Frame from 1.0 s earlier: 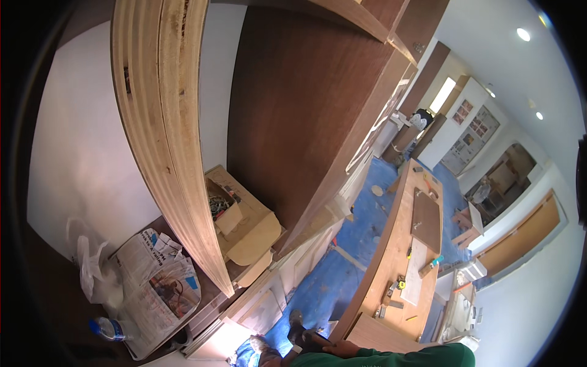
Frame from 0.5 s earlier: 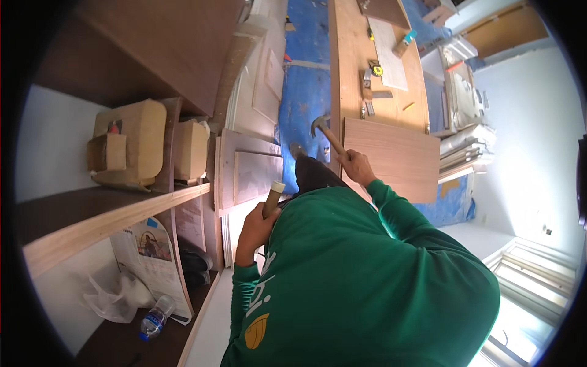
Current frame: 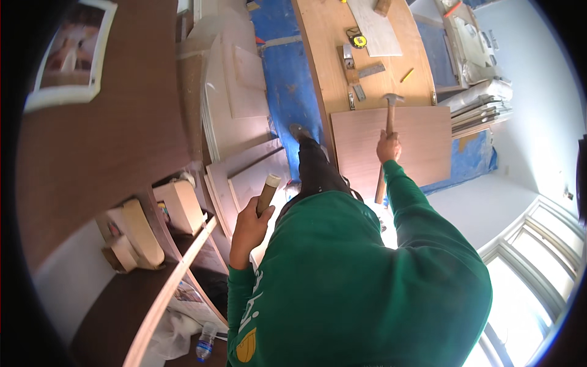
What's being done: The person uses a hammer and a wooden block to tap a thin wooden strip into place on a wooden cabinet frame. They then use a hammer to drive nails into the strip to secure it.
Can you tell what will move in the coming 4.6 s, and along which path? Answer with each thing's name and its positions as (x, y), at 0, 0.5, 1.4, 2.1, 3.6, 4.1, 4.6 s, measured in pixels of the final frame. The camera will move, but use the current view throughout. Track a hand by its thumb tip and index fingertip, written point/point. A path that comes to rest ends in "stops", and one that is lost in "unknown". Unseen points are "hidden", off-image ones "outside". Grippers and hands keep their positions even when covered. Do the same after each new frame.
claw hammer with wooden handle: (388, 142) (388, 154) (367, 238) (367, 238) hidden hidden hidden
chisel with wooden handle: (265, 200) (280, 146) hidden hidden (266, 86) (261, 59) (232, 58)
left hand: (272, 207)/(264, 204) (283, 162)/(283, 150) unknown

